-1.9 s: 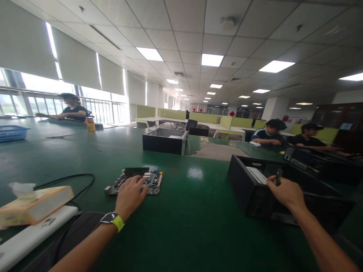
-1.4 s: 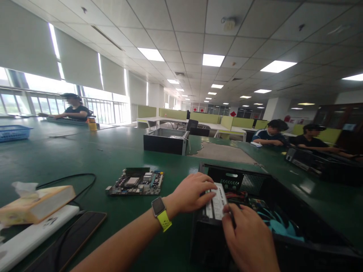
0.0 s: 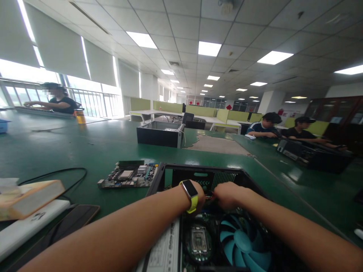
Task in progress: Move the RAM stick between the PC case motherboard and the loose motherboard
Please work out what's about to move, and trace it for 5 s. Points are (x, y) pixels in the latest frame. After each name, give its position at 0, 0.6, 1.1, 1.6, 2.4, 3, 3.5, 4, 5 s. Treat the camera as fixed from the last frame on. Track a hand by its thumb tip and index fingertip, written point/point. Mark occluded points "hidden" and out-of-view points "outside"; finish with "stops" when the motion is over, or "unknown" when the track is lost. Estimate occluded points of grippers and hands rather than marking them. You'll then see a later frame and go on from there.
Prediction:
black open PC case with teal fan: (210, 227) (210, 227) (210, 227) (210, 227) (210, 227) (226, 208) (237, 196) (263, 165) (266, 165)
loose motherboard: (129, 175) (129, 175) (129, 175) (129, 175) (129, 175) (129, 175) (130, 175) (131, 177) (199, 231)
green RAM stick: (209, 197) (209, 198) (209, 198) (209, 198) (206, 164) (120, 143) hidden hidden hidden
left hand: (202, 215)/(198, 211) (191, 220)/(192, 216) (193, 220)/(196, 211) (190, 223)/(194, 211) (205, 160)/(196, 165) (127, 147)/(125, 151) (142, 184)/(139, 177) (147, 187)/(146, 185) unknown
right hand: (222, 205)/(220, 203) (224, 207)/(222, 204) (223, 205)/(222, 202) (224, 208)/(222, 203) (209, 177)/(212, 159) unknown

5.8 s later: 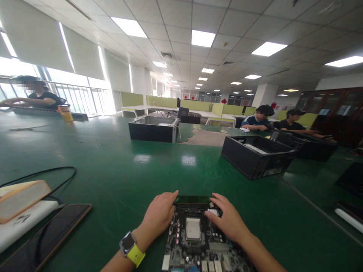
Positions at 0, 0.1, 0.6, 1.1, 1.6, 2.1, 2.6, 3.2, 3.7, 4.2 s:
left hand: (170, 205)/(178, 192) (170, 205)/(176, 194) (170, 212)/(176, 201) (170, 214)/(178, 203) (170, 216)/(178, 203) (168, 214)/(177, 202) (168, 214)/(177, 201) (171, 214)/(180, 198) stops

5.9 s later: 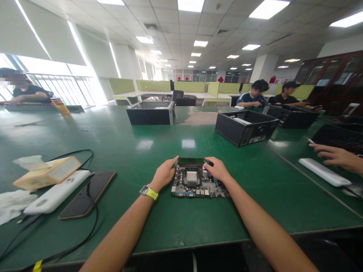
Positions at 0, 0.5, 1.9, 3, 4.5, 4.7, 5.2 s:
left hand: (172, 168)/(178, 157) (172, 169)/(179, 158) (172, 169)/(180, 160) (172, 169)/(180, 160) (212, 199)/(212, 190) stops

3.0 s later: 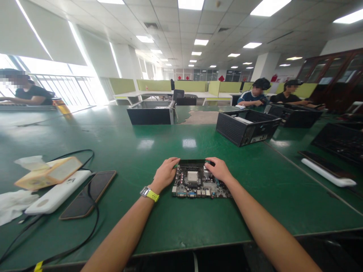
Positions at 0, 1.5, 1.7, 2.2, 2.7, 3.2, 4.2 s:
loose motherboard: (197, 181) (198, 181) (198, 180) (198, 181) (192, 172) (164, 154) (134, 149)
left hand: (173, 169)/(181, 160) (213, 199)/(214, 191) (212, 200)/(213, 191) (211, 201)/(213, 192) (204, 186)/(204, 181) (174, 160)/(174, 157) (141, 153)/(141, 151)

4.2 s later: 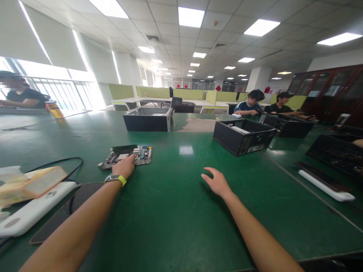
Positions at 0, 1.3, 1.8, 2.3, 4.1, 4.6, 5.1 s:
black open PC case with teal fan: (243, 137) (243, 137) (243, 137) (242, 137) (195, 184) stops
green RAM stick: hidden (134, 172) (154, 177) (154, 178) hidden (196, 164) (195, 163)
left hand: (135, 162)/(135, 160) (148, 167)/(147, 167) (158, 175)/(155, 178) (158, 176)/(156, 179) (185, 167)/(186, 165) (190, 171)/(191, 169) (185, 174)/(184, 172)
right hand: (204, 175)/(203, 169) (221, 152)/(225, 144) unknown

